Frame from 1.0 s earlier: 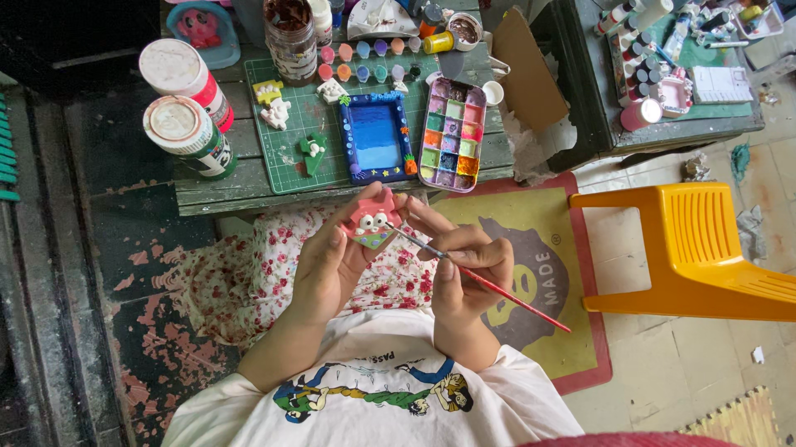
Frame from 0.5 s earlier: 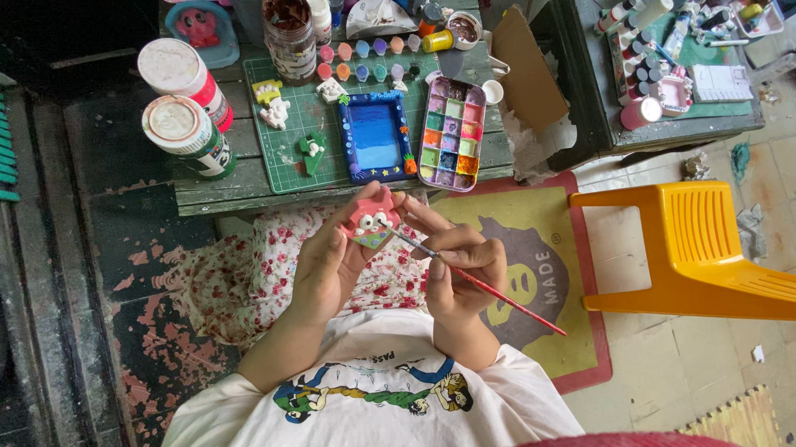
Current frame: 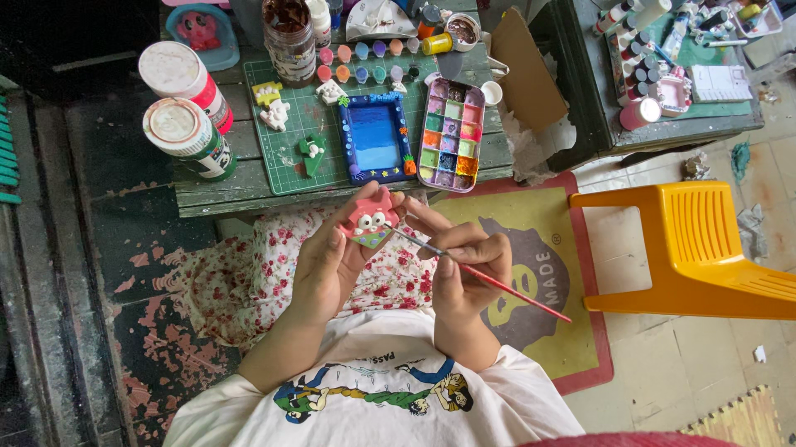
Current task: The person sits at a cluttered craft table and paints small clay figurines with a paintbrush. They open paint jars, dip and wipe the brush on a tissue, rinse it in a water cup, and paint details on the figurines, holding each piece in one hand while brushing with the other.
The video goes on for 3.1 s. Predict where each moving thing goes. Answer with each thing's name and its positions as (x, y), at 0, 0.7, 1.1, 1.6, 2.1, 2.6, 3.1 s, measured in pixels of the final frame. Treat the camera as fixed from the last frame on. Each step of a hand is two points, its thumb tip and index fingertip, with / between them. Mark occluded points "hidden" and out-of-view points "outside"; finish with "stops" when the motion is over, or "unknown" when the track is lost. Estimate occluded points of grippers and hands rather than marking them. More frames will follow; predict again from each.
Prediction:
red-handled paintbrush: (479, 274) (485, 278) (497, 262) (482, 228) (487, 226) (512, 274) (498, 288)
left hand: (336, 229)/(369, 188) (343, 241)/(376, 196) (344, 242)/(381, 203) (345, 233)/(381, 198) (344, 231)/(382, 197) (348, 243)/(385, 204) (348, 250)/(379, 202)
right hand: (447, 253)/(461, 251) (456, 259)/(467, 256) (468, 248)/(475, 241) (462, 229)/(464, 221) (451, 220)/(450, 212) (435, 240)/(442, 238) (440, 251)/(445, 247)

